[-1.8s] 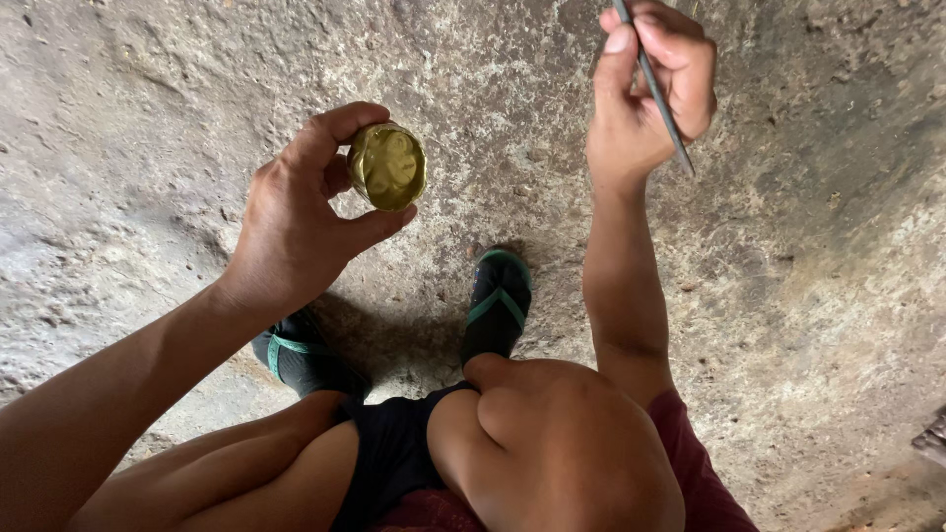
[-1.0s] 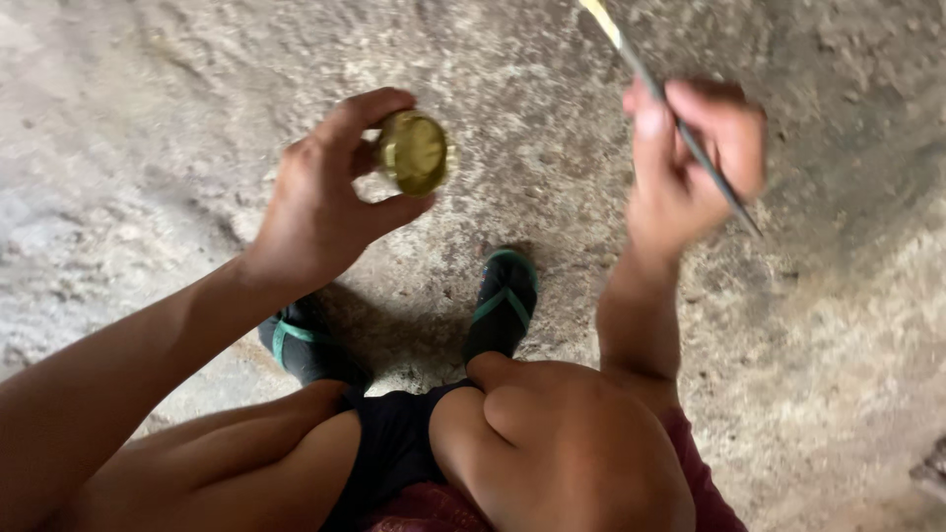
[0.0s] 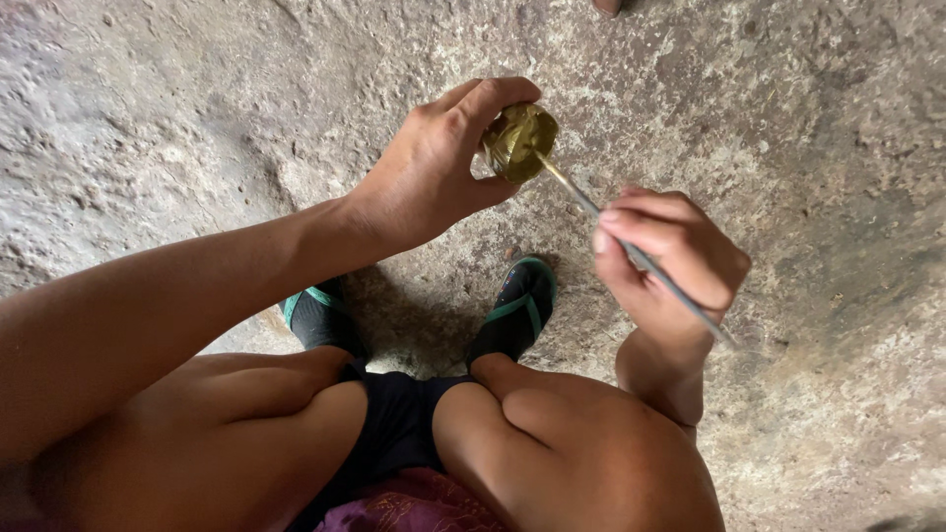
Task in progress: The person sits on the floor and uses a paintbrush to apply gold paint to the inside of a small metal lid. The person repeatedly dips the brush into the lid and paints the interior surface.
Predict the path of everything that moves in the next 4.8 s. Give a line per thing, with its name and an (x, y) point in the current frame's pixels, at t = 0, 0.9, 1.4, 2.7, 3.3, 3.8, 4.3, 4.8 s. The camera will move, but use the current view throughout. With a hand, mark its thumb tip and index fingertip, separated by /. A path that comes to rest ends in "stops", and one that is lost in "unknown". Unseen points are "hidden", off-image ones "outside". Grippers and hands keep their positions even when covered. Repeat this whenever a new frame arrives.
small gold paint cup: (519, 142) (529, 162) (522, 141) (508, 128) stops
thin gray paintbrush: (633, 248) (668, 215) (700, 223) (794, 144) (816, 148) (819, 142) (811, 142) (870, 152)
left hand: (529, 166)/(537, 91) (534, 185)/(550, 120) (525, 169)/(538, 91) (508, 169)/(516, 83) stops
right hand: (596, 219)/(611, 216) (625, 196)/(640, 194) (670, 208)/(687, 202) (773, 83)/(785, 86) (788, 80)/(787, 97) (779, 79)/(780, 95) (777, 71)/(778, 86) (806, 74)/(796, 109)

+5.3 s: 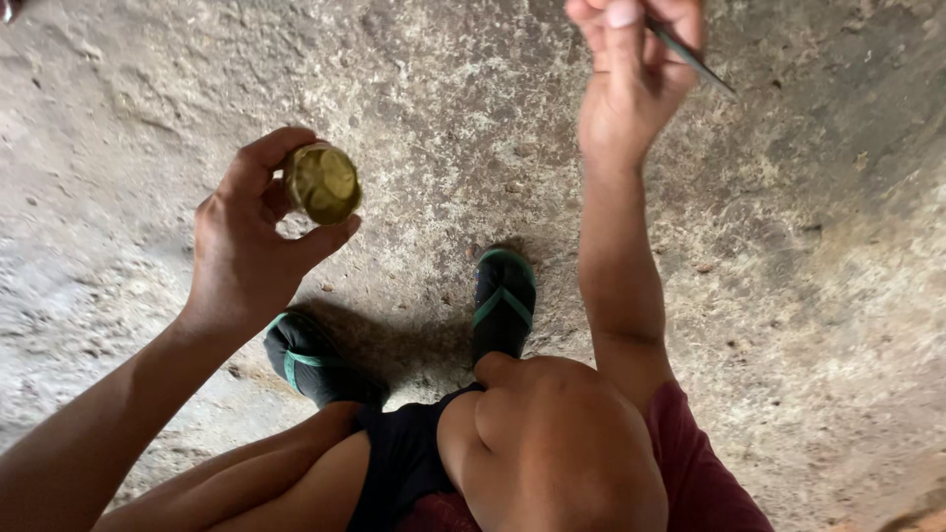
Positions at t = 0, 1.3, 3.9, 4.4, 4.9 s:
thin gray paintbrush: (673, 43) (649, 37) hidden hidden (823, 30)
right hand: outside outside/(606, 49) unknown

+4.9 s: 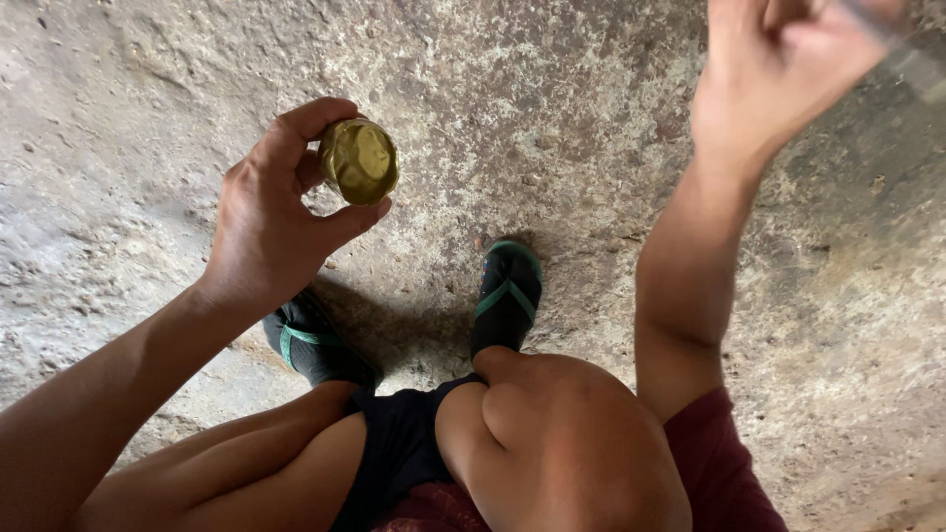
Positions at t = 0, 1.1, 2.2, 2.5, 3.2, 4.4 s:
small gold paint cup: (359, 161) (364, 164) (420, 274) (404, 278) outside outside
thin gray paintbrush: (891, 41) (624, 56) (436, 173) (365, 184) outside outside
left hand: (379, 196)/(346, 111) (385, 198)/(353, 116) (430, 332)/(418, 217) (425, 338)/(395, 210) outside outside
right hand: outside (603, 25)/(623, 16) (485, 193)/(476, 188) (483, 229)/(452, 187) outside outside

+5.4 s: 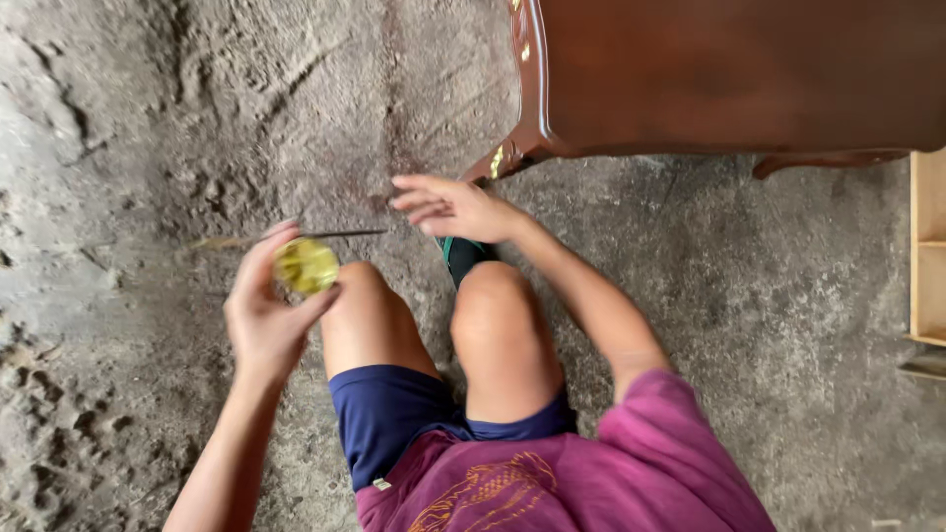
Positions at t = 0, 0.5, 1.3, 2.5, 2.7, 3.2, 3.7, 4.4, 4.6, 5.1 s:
small gold paint cup: (306, 266) (496, 260) (480, 234) (465, 250) (464, 251) (465, 251) (479, 253) (495, 260) (494, 259) (490, 253)
thin gray paintbrush: (288, 236) (496, 236) (567, 222) (529, 219) (528, 220) (527, 222) (559, 275) (554, 284) (560, 276) (573, 251)
left hand: (333, 291)/(293, 235) (500, 290)/(496, 235) (490, 255)/(479, 216) (478, 270)/(461, 231) (476, 272)/(459, 232) (478, 272)/(461, 233) (487, 271)/(475, 232) (500, 277)/(493, 238) (500, 276)/(492, 238) (500, 273)/(485, 233)
right hand: (422, 225)/(395, 173) (528, 283)/(526, 251) (590, 229)/(589, 222) (522, 214)/(529, 215) (521, 214)/(528, 216) (521, 216)/(527, 219) (544, 273)/(550, 267) (534, 276)/(542, 273) (543, 271)/(549, 268) (575, 250)/(575, 250)

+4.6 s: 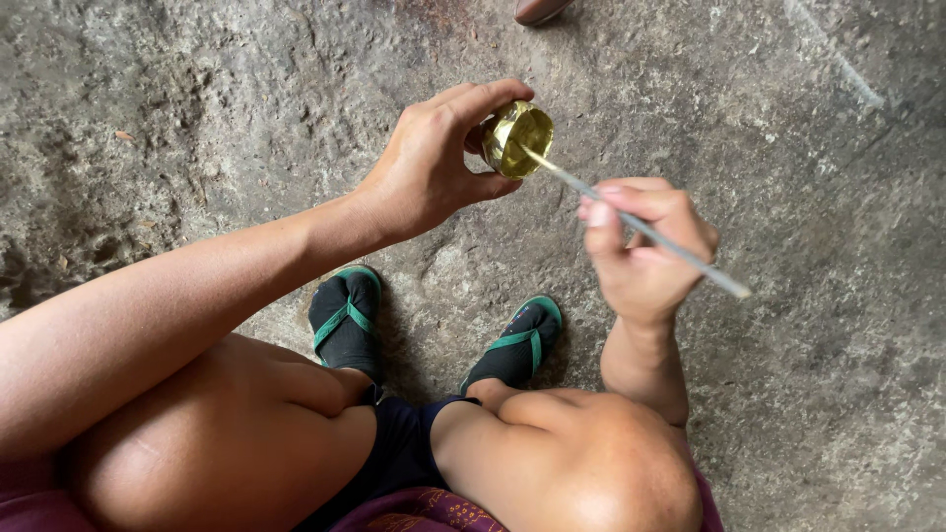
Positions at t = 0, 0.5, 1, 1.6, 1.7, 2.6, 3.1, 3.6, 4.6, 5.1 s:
small gold paint cup: (517, 139) (513, 122) (507, 113) (491, 115) (490, 113) (486, 112) (480, 118) (486, 122) (489, 125) (493, 127)
thin gray paintbrush: (633, 220) (682, 184) (658, 101) (652, 81) (667, 83) (649, 77) (613, 85) (627, 86) (640, 83) (658, 80)
left hand: (516, 178)/(527, 89) (517, 172)/(518, 73) (510, 168)/(518, 56) (496, 166)/(499, 67) (495, 168)/(496, 66) (492, 164)/(486, 62) (487, 169)/(482, 70) (490, 173)/(486, 71) (491, 175)/(493, 75) (495, 176)/(496, 79)
right hand: (602, 198)/(618, 196) (689, 180)/(685, 182) (653, 98)/(663, 101) (639, 54)/(647, 62) (654, 49)/(662, 60) (630, 44)/(643, 49) (605, 54)/(612, 56) (614, 51)/(622, 53) (623, 41)/(632, 46) (636, 38)/(645, 44)

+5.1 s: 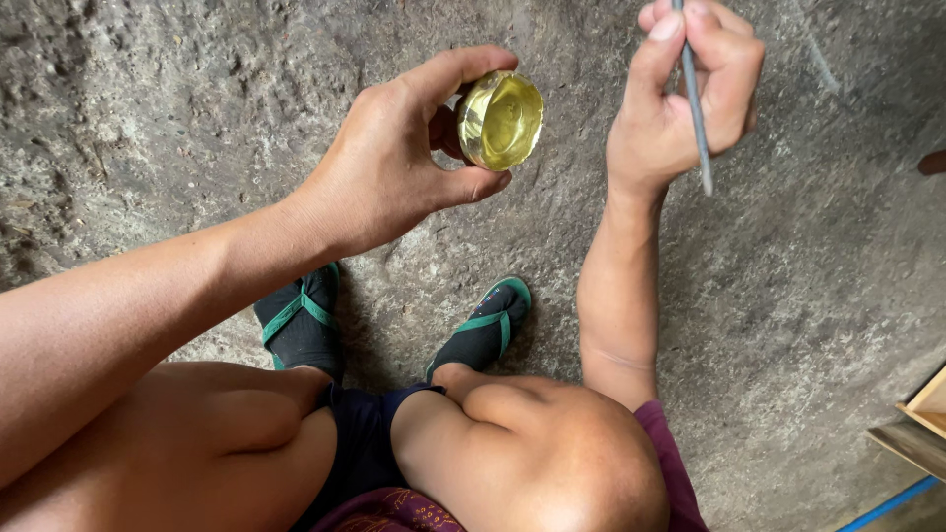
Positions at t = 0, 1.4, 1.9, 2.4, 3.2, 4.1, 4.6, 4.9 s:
small gold paint cup: (500, 120) (498, 123) (537, 147) (547, 152) (533, 137) (501, 133) stops
thin gray paintbrush: (690, 77) (730, 154) (660, 262) (669, 258) (760, 174) (680, 99) (669, 98) (667, 100)
left hand: (498, 178)/(506, 60) (499, 181)/(504, 61) (534, 194)/(552, 87) (540, 197)/(564, 94) (529, 190)/(543, 76) (499, 181)/(509, 71) stops
right hand: (672, 24)/(682, 32) (714, 168)/(742, 157) (619, 231)/(649, 228) (626, 224)/(654, 223) (752, 177)/(773, 169) (683, 42)/(695, 45) (673, 44)/(686, 48) (670, 45)/(684, 48)

